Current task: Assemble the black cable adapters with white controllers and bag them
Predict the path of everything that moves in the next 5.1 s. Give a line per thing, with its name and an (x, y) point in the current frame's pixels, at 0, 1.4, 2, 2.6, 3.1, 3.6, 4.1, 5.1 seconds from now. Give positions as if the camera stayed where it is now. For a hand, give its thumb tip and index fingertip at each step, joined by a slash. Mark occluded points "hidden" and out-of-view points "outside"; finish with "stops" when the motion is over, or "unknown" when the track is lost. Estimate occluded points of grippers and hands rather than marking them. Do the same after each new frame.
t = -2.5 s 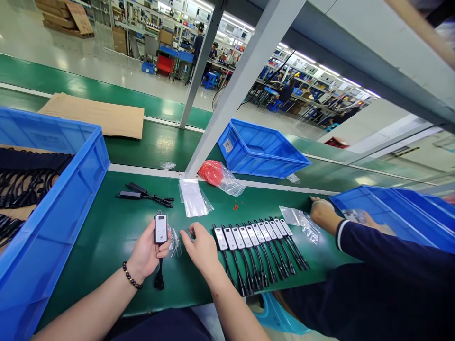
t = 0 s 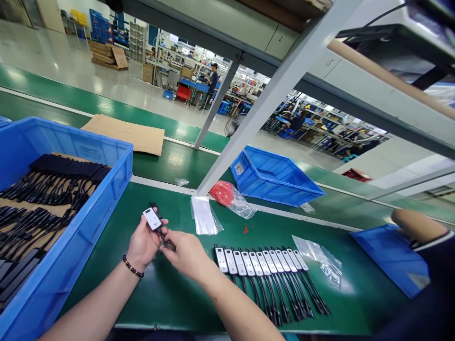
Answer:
black cable adapter with white controller: (152, 220) (179, 246) (169, 236) (193, 247) (211, 255) (213, 258) (213, 254) (213, 254)
black cable adapter with white controller: (164, 204) (164, 204) (164, 204) (164, 204) (164, 204) (164, 211) (189, 244) (186, 260)
left hand: (148, 217)/(158, 211) (177, 237)/(184, 248) (169, 228)/(176, 234) (192, 241)/(205, 248) (194, 238)/(188, 222) (168, 223)/(156, 200) (180, 233)/(199, 234) (185, 240)/(201, 248)
right hand: (165, 250)/(166, 247) (191, 234)/(189, 247) (188, 248)/(194, 252) (190, 294)/(194, 311) (226, 295)/(224, 305) (226, 289)/(230, 303) (174, 299)/(185, 313) (184, 317)/(182, 317)

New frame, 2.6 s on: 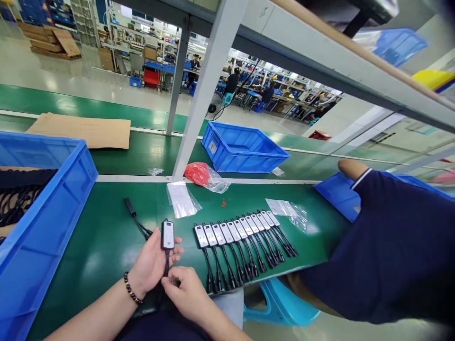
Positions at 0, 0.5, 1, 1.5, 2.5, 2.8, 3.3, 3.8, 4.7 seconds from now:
black cable adapter with white controller: (168, 235) (192, 237) (192, 240) (192, 236) stops
black cable adapter with white controller: (130, 207) (130, 207) (133, 208) (151, 234) (155, 249) (162, 261) (164, 263) (163, 263) (140, 246)
left hand: (162, 229)/(176, 234) (164, 227)/(159, 212) (140, 218)/(125, 199) (140, 226)/(163, 222) (150, 231)/(169, 234) (159, 241)/(174, 245) (161, 245)/(172, 251) (160, 245)/(171, 254) (134, 235)/(146, 234)
right hand: (167, 279)/(171, 293) (206, 270)/(206, 278) (203, 264)/(209, 275) (147, 289)/(159, 299) (158, 303)/(157, 302) (184, 246)/(182, 253) (177, 247)/(178, 257) (174, 249)/(176, 266) (165, 264)/(166, 263)

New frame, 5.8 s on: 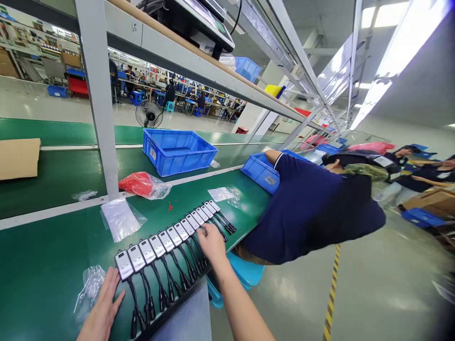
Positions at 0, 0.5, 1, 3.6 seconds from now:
left hand: (111, 283)/(114, 267) (117, 278)/(118, 263) (147, 269)/(142, 256) outside
right hand: (201, 230)/(202, 226) (219, 202)/(220, 203) (226, 200)/(228, 202) (96, 337)/(85, 331)

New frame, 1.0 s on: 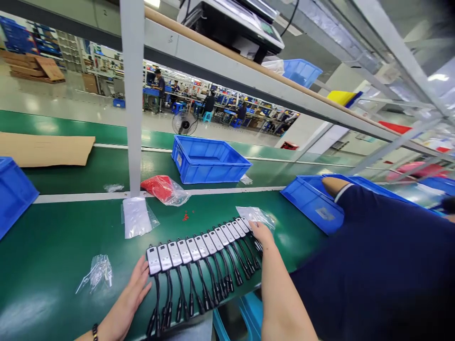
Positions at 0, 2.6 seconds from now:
left hand: (145, 271)/(146, 256) (27, 162)/(37, 152)
right hand: (253, 222)/(256, 225) (92, 317)/(86, 306)

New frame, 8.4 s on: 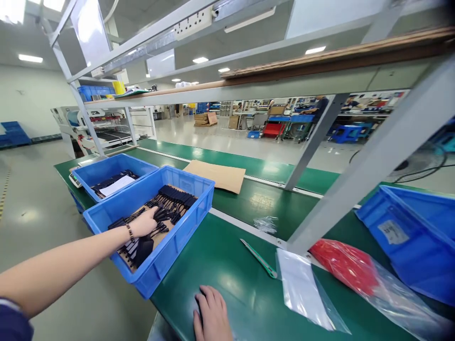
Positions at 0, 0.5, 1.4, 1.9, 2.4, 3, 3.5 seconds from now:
bunch of black cable adapters: (141, 244) (210, 302) (231, 301) (224, 290) (221, 286) (259, 288) (259, 292)
left hand: (158, 220)/(165, 210) (211, 279)/(235, 267) (206, 265)/(210, 249) (198, 259)/(201, 245) (190, 258)/(196, 241) (221, 287)/(224, 260) (229, 316)/(239, 300)
right hand: (200, 310)/(194, 298) (218, 340)/(222, 305) (216, 330)/(224, 274) (211, 314)/(215, 261) (208, 310)/(210, 256) (294, 299)/(264, 244) (303, 305)/(260, 250)

